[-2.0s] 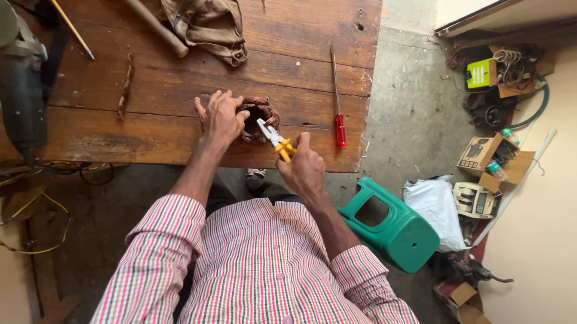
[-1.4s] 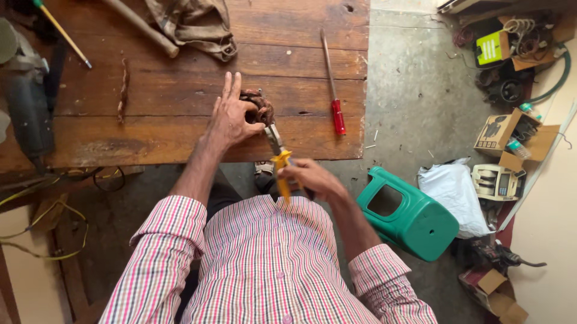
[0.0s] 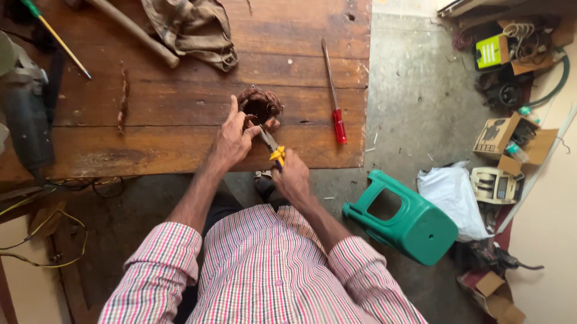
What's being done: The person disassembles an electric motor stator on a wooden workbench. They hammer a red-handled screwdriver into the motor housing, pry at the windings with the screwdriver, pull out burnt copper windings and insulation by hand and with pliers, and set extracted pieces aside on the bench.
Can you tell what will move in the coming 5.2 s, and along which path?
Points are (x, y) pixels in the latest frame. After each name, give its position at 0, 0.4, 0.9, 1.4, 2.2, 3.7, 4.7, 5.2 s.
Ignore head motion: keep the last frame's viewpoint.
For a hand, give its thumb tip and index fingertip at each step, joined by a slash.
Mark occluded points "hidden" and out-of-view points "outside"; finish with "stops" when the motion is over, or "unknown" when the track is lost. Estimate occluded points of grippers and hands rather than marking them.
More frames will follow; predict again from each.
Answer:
yellow-handled pliers: (276, 152) (305, 151) (313, 133) stops
bundle of burnt copper wire: (250, 120) (224, 120) (250, 123) (273, 138) (268, 129) (272, 127) (281, 145) (281, 148)
left hand: (257, 128)/(246, 124) (242, 117)/(240, 122) (264, 126)/(268, 130) (281, 138)/(285, 139) (264, 117)/(271, 117) (256, 109)/(257, 110) (280, 148)/(283, 162) (265, 148)/(266, 143)
right hand: (274, 165)/(283, 157) (300, 169)/(308, 159) (276, 148)/(276, 124) (286, 154)/(275, 156) (292, 143)/(279, 139) (287, 136)/(285, 130) (295, 151)/(291, 128) (290, 156)/(285, 151)

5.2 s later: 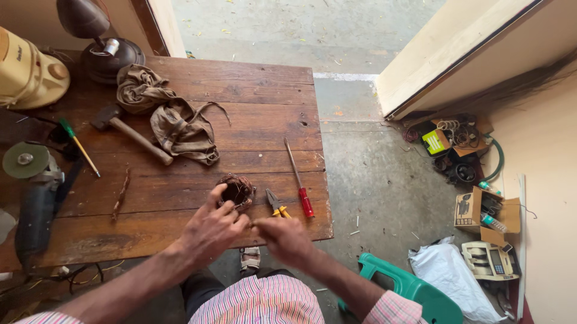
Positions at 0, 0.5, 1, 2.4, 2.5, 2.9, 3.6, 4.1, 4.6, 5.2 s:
bundle of burnt copper wire: (252, 224) (254, 218) (255, 241) (258, 230) (257, 229) (253, 238) (247, 229) (242, 228) (151, 204) (129, 204)
left hand: (237, 225)/(238, 221) (254, 223)/(253, 235) (255, 241)/(255, 257) (249, 236)/(255, 240) (245, 235)/(248, 236) (244, 247)/(249, 260) (233, 234)/(232, 239) (227, 228)/(230, 227) (149, 217)/(136, 210) (186, 176)/(173, 166)
right hand: (259, 231)/(255, 228) (264, 223)/(262, 202) (266, 240)/(257, 229) (275, 227)/(273, 222) (271, 231)/(269, 230) (262, 235)/(265, 236) (261, 233)/(264, 237) (266, 235)/(267, 239) (285, 241)/(284, 236) (301, 252)/(306, 233)

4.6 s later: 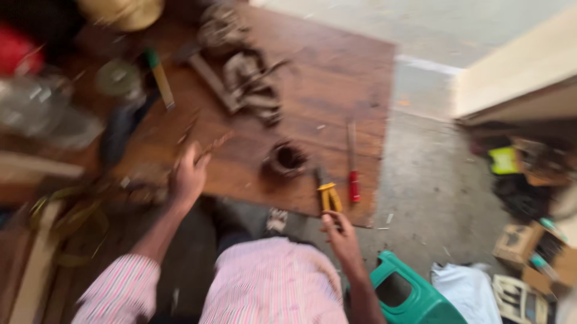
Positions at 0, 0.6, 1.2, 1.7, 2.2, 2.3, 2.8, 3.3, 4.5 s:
motor stator with burnt windings: (286, 159) (286, 159) (286, 159) (286, 159) (286, 159) (286, 159) (286, 159) (290, 156) (282, 173)
bundle of burnt copper wire: (212, 147) (193, 141) (193, 141) (193, 141) (193, 141) (193, 141) hidden hidden hidden
crumpled brown cloth: (242, 67) (242, 67) (297, 63) (364, 159) (287, 178) (246, 181) (213, 160) stops
left hand: (208, 158)/(198, 148) (247, 128)/(238, 116) (276, 75)/(274, 62) (361, 144)/(373, 138) (262, 173)/(273, 166) (228, 177)/(226, 164) (234, 149)/(229, 139) (311, 157)/(299, 158) (291, 186)/(277, 173)
right hand: (325, 217)/(324, 213) (338, 232)/(346, 216) (370, 182)/(381, 171) (352, 168)/(361, 155) (299, 230)/(297, 207) (300, 233)/(297, 211) (321, 229)/(326, 213) (323, 237)/(333, 220) (349, 189)/(362, 181)

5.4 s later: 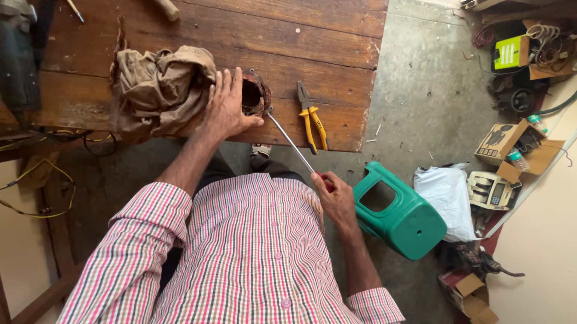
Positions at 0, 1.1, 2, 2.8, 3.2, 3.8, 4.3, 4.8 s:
red-handled screwdriver: (303, 159) (299, 151) (273, 135) (272, 131) (271, 128) (310, 166) (296, 147) (284, 121)
motor stator with burnt windings: (252, 95) (250, 94) (249, 96) (239, 74) (247, 92) stops
left hand: (262, 124)/(235, 68) (260, 122)/(237, 68) (258, 125)/(238, 67) (260, 107)/(236, 73) (264, 118)/(236, 66) (255, 99)/(235, 69) (258, 109)/(235, 69) (260, 111)/(234, 66)
right hand: (314, 175)/(320, 177) (313, 159)/(305, 175) (278, 154)/(282, 152) (225, 89)/(243, 98) (303, 140)/(307, 142) (315, 188)/(321, 178) (302, 162)/(312, 149) (299, 130)/(308, 134)

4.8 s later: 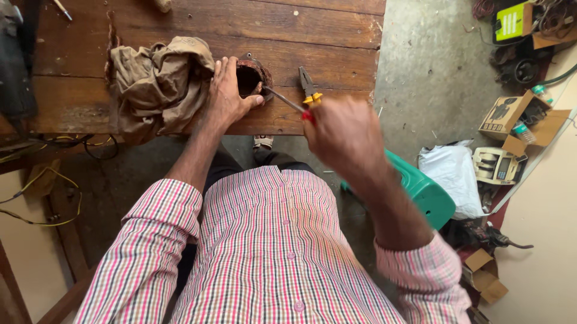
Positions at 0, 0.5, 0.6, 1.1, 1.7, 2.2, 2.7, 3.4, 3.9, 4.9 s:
red-handled screwdriver: (296, 107) (288, 112) (296, 109) (314, 116) (317, 103) (309, 122) (294, 129) (291, 135) (294, 130) (324, 151)
right hand: (307, 116)/(317, 120) (305, 123)/(310, 119) (305, 119)/(311, 111) (327, 132)/(332, 128) (331, 106)/(335, 112) (328, 133)/(326, 138) (307, 145)/(316, 156) (301, 154)/(304, 160) (298, 146)/(311, 165) (326, 171)/(331, 174)

